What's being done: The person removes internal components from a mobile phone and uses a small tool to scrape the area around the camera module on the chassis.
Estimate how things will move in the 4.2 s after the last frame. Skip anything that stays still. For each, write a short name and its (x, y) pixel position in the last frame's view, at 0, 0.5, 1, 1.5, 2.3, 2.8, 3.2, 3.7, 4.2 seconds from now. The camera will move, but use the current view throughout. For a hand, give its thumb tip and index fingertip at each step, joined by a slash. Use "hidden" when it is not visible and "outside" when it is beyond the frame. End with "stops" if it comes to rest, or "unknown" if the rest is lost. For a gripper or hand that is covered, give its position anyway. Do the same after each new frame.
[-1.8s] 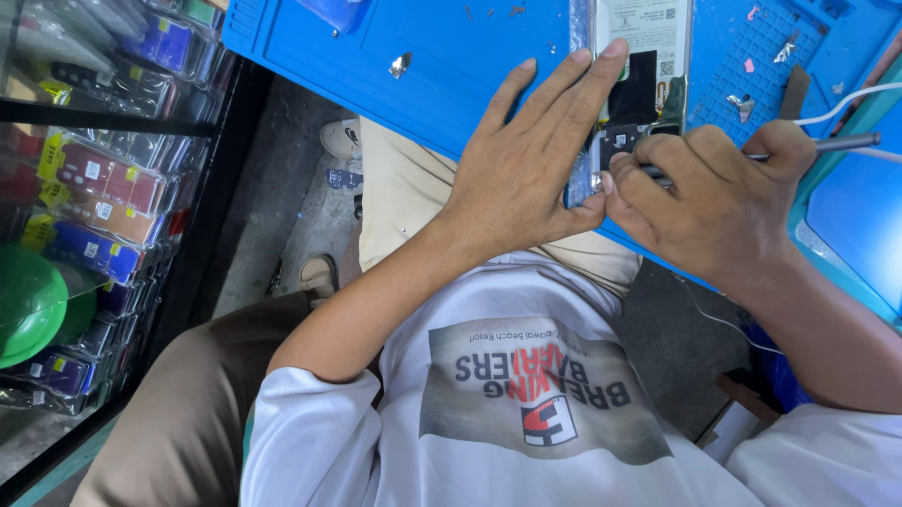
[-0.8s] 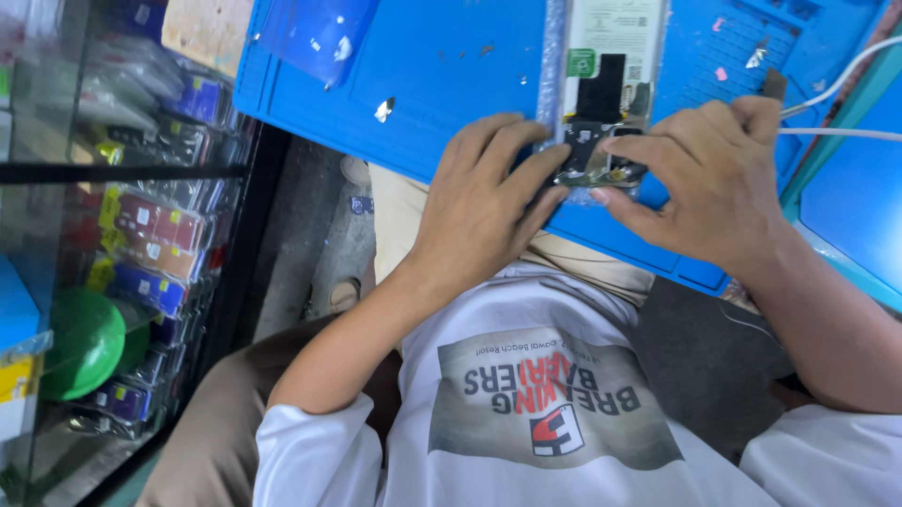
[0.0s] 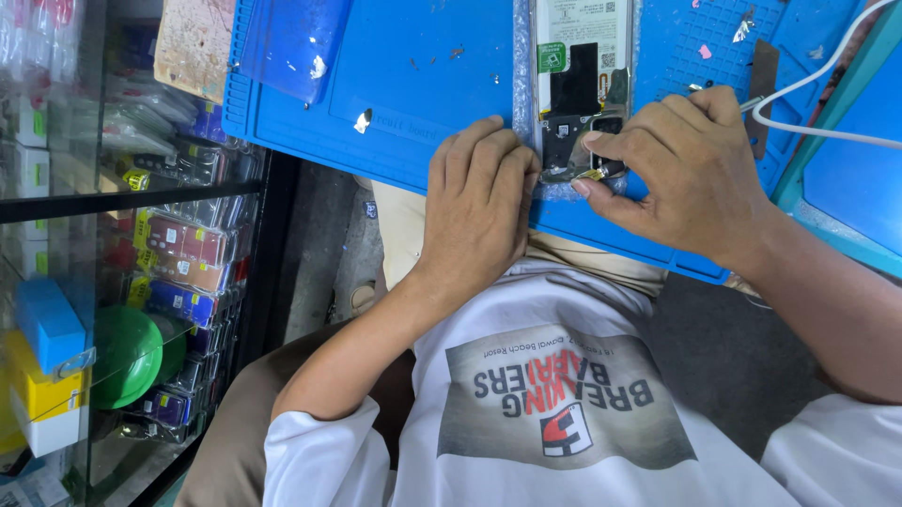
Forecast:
opened mobile phone: (584, 76) (584, 76) (584, 76) (647, 81) (626, 128) (617, 126) stops
metal precision knife: (676, 138) (701, 132) (740, 107) (875, 75) (674, 101) (647, 83) (634, 86) (627, 85) (640, 102)
bubble wrap sheet: (574, 92) (574, 92) (574, 92) (625, 84) (603, 123) (595, 117) stops
left hand: (530, 178)/(531, 155) (368, 191)/(360, 188) (315, 200)/(290, 158) (662, 155)/outside (550, 203)/(508, 89) (545, 204)/(504, 90) (546, 203)/(505, 90) (545, 209)/(506, 93) (544, 210)/(506, 96)
right hand: (579, 191)/(596, 150) (634, 158)/(645, 115) (726, 118)/(741, 86) (851, 84)/(889, 34) (584, 129)/(595, 115) (554, 120)/(563, 106) (541, 123)/(553, 109) (532, 134)/(546, 122) (533, 137)/(555, 137)

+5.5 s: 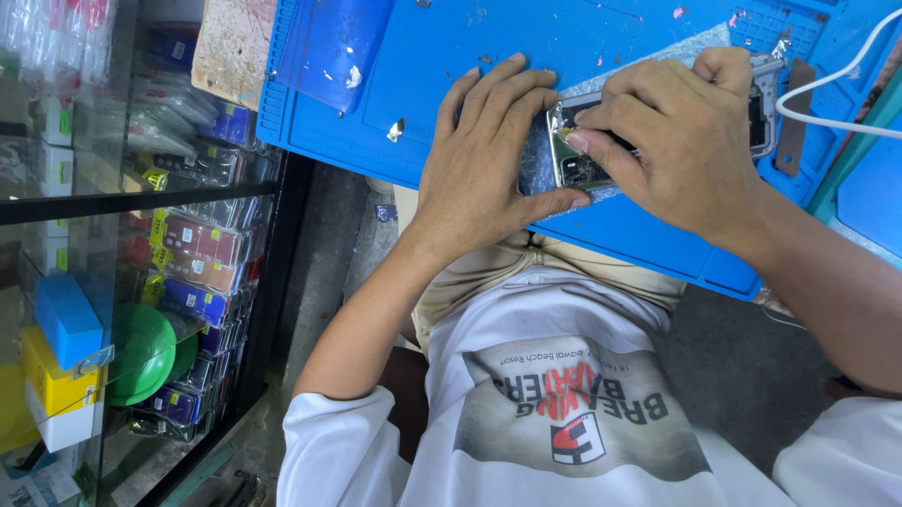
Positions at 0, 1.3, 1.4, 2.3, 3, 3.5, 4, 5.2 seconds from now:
metal precision knife: (668, 99) (666, 94) (670, 89) (648, 97) (700, 75) stops
left hand: (591, 209)/(552, 96) (589, 208)/(552, 96) (588, 208)/(552, 96) (590, 210)/(555, 92) (535, 146)/(572, 86) (542, 144)/(560, 120) (551, 154)/(573, 120) (576, 164)/(568, 157)
right hand: (574, 144)/(596, 133) (578, 146)/(597, 127) (578, 145)/(597, 128) (577, 135)/(596, 122) (632, 92)/(641, 90) (629, 101)/(641, 97) stops

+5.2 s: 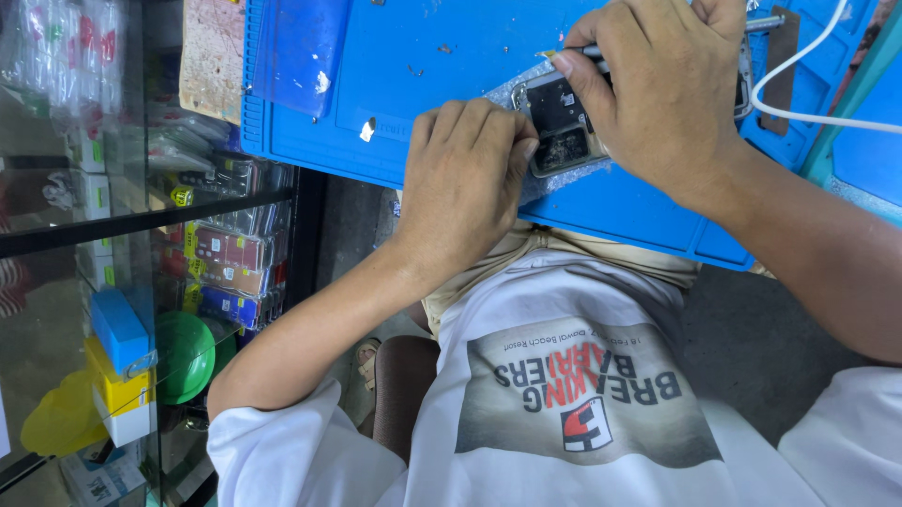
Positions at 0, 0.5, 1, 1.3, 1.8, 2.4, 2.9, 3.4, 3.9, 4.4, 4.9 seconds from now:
metal precision knife: (662, 39) (660, 40) (663, 41) (658, 40) (660, 45) (661, 42) (670, 36) (658, 55) (648, 55) (643, 51) (650, 53)
left hand: (533, 146)/(523, 139) (484, 118)/(492, 92) unknown
right hand: (583, 75)/(593, 66) (586, 76)/(595, 67) (584, 71)/(594, 66) (581, 76)/(593, 68) (586, 80)/(596, 71) (586, 83)/(600, 74) (584, 85)/(592, 70) (554, 97)/(563, 90) (554, 103)/(559, 91) (549, 103)/(560, 92) (565, 94)/(575, 89)

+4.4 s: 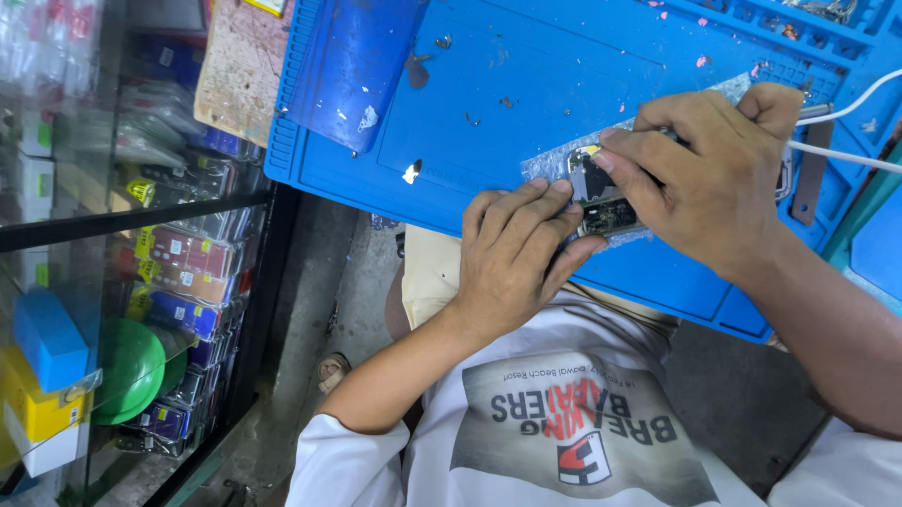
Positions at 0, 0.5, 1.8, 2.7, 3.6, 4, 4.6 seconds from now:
metal precision knife: (708, 130) (711, 132) (737, 120) (729, 119) (729, 119) (728, 118) (733, 123)
left hand: (600, 245)/(576, 211) (598, 229)/(579, 173) (589, 138)/(592, 116) (578, 146)/(577, 126) (596, 155)/(589, 143) (574, 154)/(574, 137) (567, 177)/(564, 160)
right hand: (606, 161)/(619, 152) (622, 154)/(633, 151) (645, 140)/(659, 132) (644, 144)/(655, 137) stops

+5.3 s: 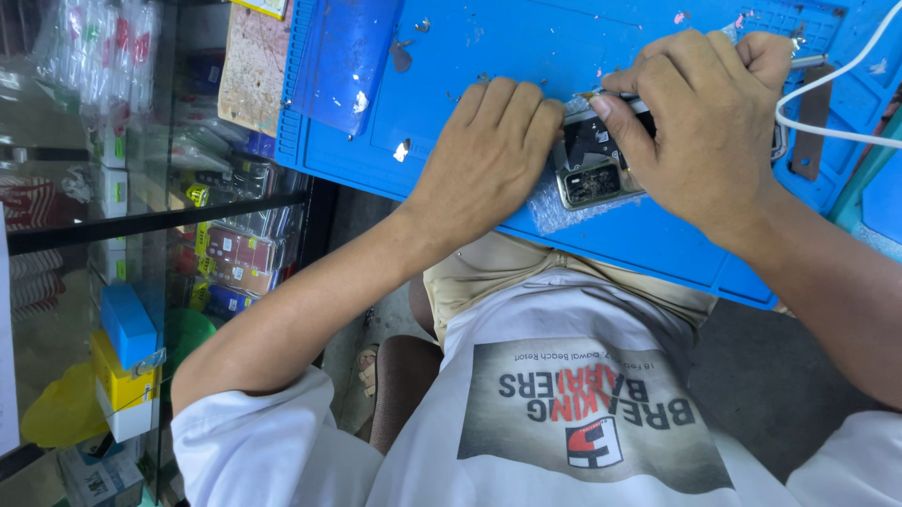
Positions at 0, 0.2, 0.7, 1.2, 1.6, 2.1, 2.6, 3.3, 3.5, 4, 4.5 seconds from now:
metal precision knife: (702, 77) (700, 74) (697, 88) (687, 108) (693, 113) (689, 107) (751, 93) (740, 79) (739, 79) (737, 87) (694, 111)
left hand: (548, 134)/(546, 111) (545, 151)/(541, 127) (531, 200)/(491, 187) (590, 222)/(558, 176) (593, 221)/(559, 178) (590, 221)/(558, 180) (577, 214)/(548, 167) (561, 138)/(562, 114) (566, 139)/(559, 119) (556, 189)/(531, 119) (593, 226)/(543, 176)
right hand: (619, 119)/(628, 104) (620, 119)/(627, 106) (590, 132)/(607, 126) (588, 135)/(595, 119) (589, 144)/(597, 122) (584, 134)/(592, 119) (646, 119)/(655, 111) (646, 113)/(653, 109) (649, 114)/(656, 111) (623, 126)/(631, 119) (586, 148)/(606, 147)

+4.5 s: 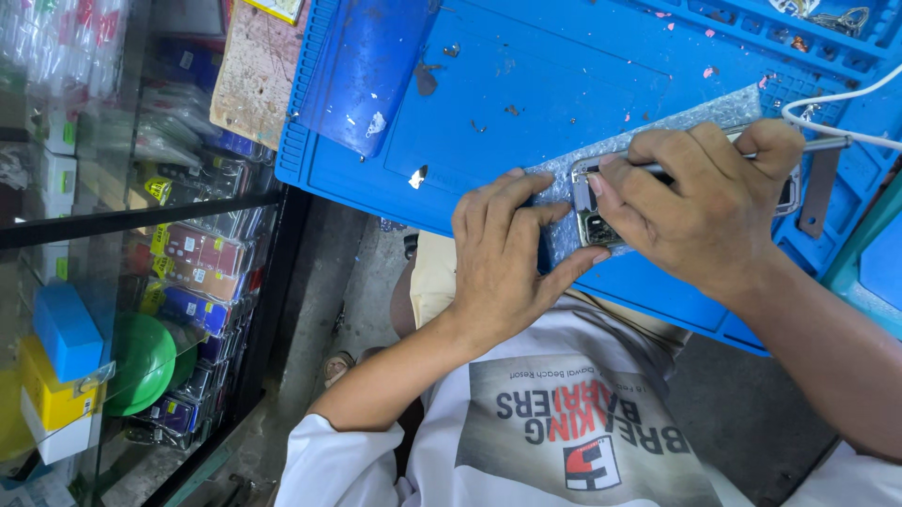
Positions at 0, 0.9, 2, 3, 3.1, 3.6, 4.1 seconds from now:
left hand: (603, 258)/(558, 205) (601, 252)/(564, 205) (573, 203)/(567, 185) (600, 241)/(561, 154) (600, 243)/(563, 153) (598, 254)/(574, 147) (596, 249)/(579, 147)
right hand: (603, 180)/(623, 180) (597, 171)/(623, 172) (600, 196)/(613, 181) (605, 171)/(619, 171) (610, 170)/(621, 171) (597, 194)/(610, 190) (601, 201)/(619, 203)

